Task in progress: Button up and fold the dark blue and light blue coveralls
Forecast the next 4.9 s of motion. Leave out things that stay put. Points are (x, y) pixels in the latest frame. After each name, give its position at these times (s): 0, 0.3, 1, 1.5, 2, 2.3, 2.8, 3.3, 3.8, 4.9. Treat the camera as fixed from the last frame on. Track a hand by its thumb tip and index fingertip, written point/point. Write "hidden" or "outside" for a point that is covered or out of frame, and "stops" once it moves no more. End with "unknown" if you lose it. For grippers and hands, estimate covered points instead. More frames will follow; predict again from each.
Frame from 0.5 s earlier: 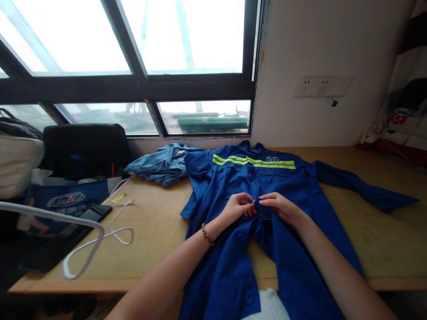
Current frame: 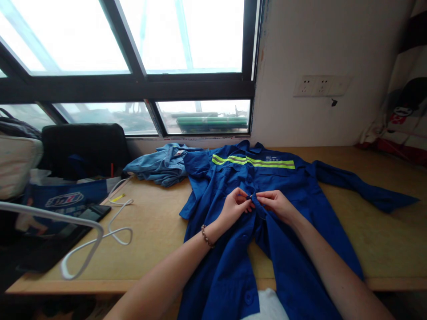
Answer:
left hand: (254, 200)/(248, 199) (255, 203)/(249, 202) (250, 202)/(247, 202) (248, 204)/(245, 197) (250, 207)/(248, 201) (251, 209)/(250, 203) (252, 207)/(251, 200) (247, 194)/(247, 189) (248, 189)/(243, 179) (251, 205)/(252, 204)
right hand: (258, 199)/(251, 197) (257, 199)/(252, 198) (252, 204)/(252, 204) (250, 205)/(252, 202) (251, 202)/(256, 208) (252, 198)/(260, 209) (253, 195)/(261, 205) (252, 197)/(255, 202) (258, 203)/(255, 198) (257, 199)/(253, 201)

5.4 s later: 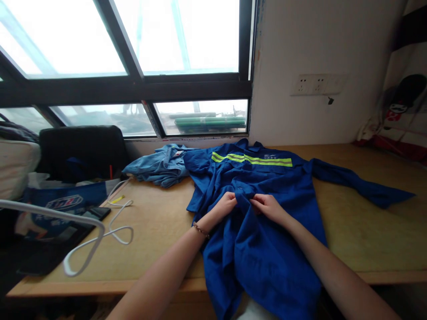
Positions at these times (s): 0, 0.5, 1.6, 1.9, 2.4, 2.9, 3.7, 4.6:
dark blue coverall with reflective stripe: (257, 213) (257, 206) (261, 209) (261, 206) (258, 198) (261, 187) (259, 198) (256, 200)
left hand: (245, 197)/(249, 204) (229, 184)/(238, 203) (251, 225)/(259, 221) (254, 222)/(252, 214) (252, 189)/(247, 182) (248, 191)/(249, 190) (246, 191)/(245, 191) (244, 193)/(247, 193)
right hand: (250, 201)/(252, 208) (267, 235)/(265, 219) (248, 229)/(250, 228) (257, 225)/(256, 232) (254, 188)/(253, 190) unknown

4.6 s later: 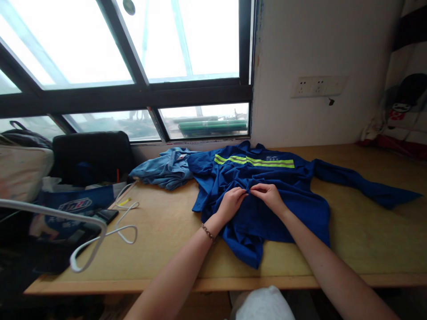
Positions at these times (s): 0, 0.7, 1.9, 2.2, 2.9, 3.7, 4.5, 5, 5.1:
dark blue coverall with reflective stripe: (258, 202) (261, 189) (258, 204) (259, 192) (259, 197) (260, 192) (260, 195) (259, 198) (259, 200)
left hand: (247, 195)/(249, 195) (250, 194)/(245, 202) (250, 194)/(245, 198) unknown
right hand: (251, 191)/(249, 190) (254, 196)/(253, 199) (251, 189)/(254, 197) (241, 207)/(243, 197) (256, 185)/(255, 187) (265, 179)/(268, 177) (254, 190)/(253, 189) (249, 194)/(249, 191) (250, 193)/(249, 190)

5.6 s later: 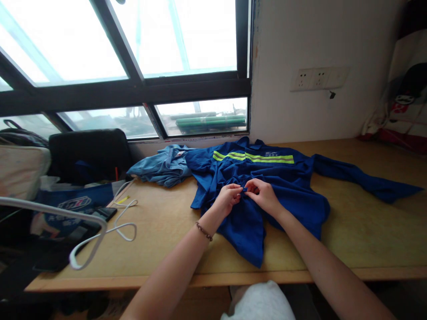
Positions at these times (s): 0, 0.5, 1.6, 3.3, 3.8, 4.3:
dark blue coverall with reflective stripe: (258, 194) (258, 196) (258, 193) hidden hidden (275, 236)
right hand: (246, 192)/(245, 189) (246, 191)/(248, 187) (262, 206)/(263, 201) unknown

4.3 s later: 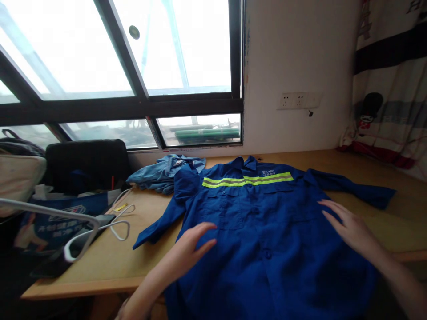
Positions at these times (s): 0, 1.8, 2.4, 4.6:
dark blue coverall with reflective stripe: (262, 229) (261, 219) stops
left hand: (211, 245)/(216, 228) (220, 182)/(217, 179) (210, 175)/(205, 174) (215, 182)/(208, 174)
right hand: (325, 214)/(320, 206) (295, 177)/(289, 176) (285, 180)/(280, 178) unknown

